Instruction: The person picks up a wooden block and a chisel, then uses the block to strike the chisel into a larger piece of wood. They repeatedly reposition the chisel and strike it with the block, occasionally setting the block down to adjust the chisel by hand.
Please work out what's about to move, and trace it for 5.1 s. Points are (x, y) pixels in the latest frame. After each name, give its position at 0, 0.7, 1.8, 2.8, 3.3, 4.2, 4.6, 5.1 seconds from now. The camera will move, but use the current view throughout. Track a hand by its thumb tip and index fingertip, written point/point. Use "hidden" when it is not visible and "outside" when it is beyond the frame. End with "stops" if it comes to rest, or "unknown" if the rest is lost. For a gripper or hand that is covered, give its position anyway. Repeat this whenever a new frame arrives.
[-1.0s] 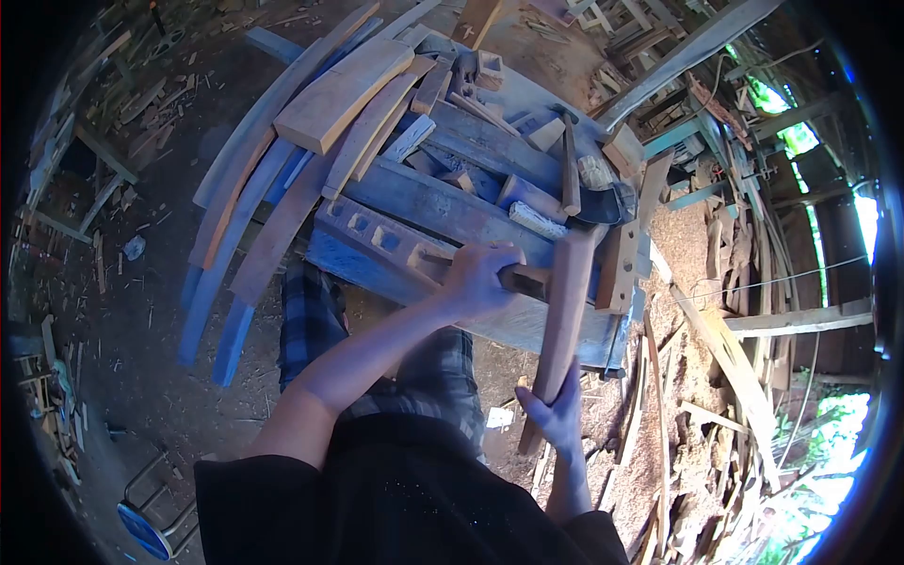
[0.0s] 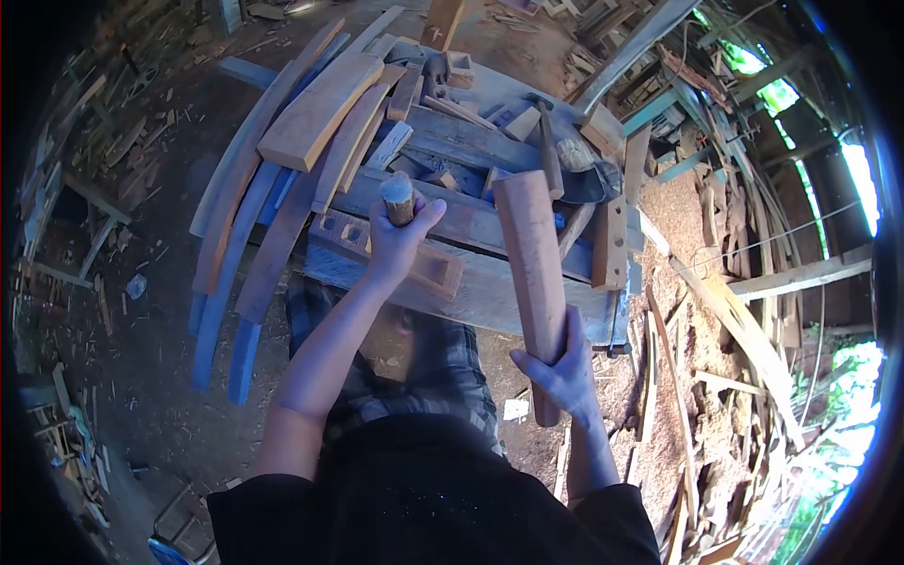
long wooden striking block: (535, 282) (513, 189) (469, 230) (508, 216) (461, 239) (503, 204) (494, 199) (465, 241)
wooden-handled chisel: (400, 208) (382, 219) (352, 240) (360, 250) (354, 304) hidden hidden (358, 239)
left hand: (441, 205)/(420, 217) (416, 209)/(406, 205) (384, 236)/(369, 230) (402, 251)/(391, 243) (403, 284)/(392, 264) (431, 246)/(414, 214) (420, 239)/(404, 219) (393, 223)/(379, 213)
right hand: (517, 356)/(550, 317) (512, 306)/(557, 252) (504, 308)/(530, 264) (542, 326)/(577, 264) (521, 346)/(556, 281) (538, 325)/(582, 256) (543, 308)/(575, 244) (504, 314)/(527, 260)

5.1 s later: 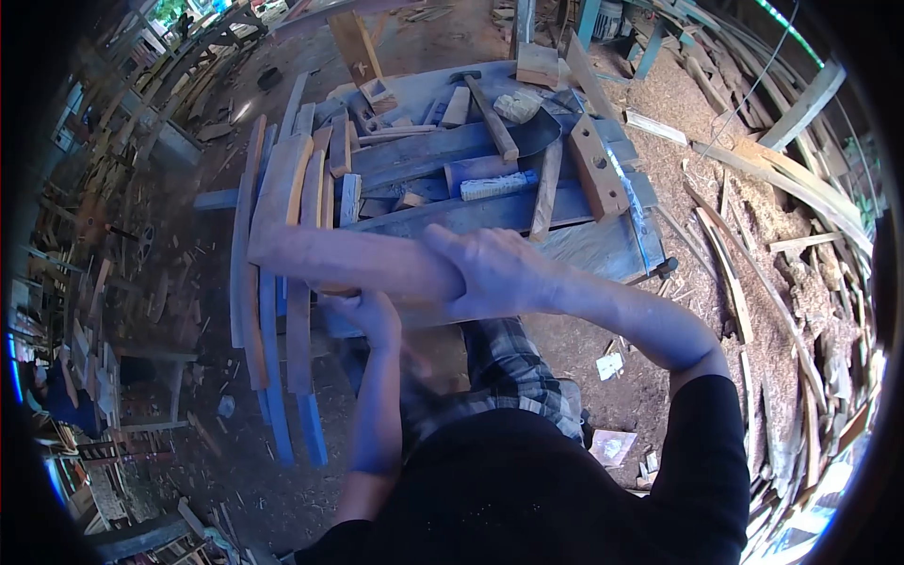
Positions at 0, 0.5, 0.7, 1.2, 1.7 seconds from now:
long wooden striking block: (374, 264) (330, 271) (385, 273) (378, 230) (433, 234)
wooden-handled chisel: (339, 292) (345, 292) (347, 293) (354, 293) (366, 287)
left hand: (359, 265)/(346, 263) (369, 272)/(358, 269) (373, 274)/(358, 266) (382, 265)/(352, 254) (392, 265)/(378, 266)
right hand: (447, 306)/(443, 248) (440, 327)/(429, 244) (456, 315)/(446, 253) (467, 290)/(472, 224) (505, 295)/(511, 240)

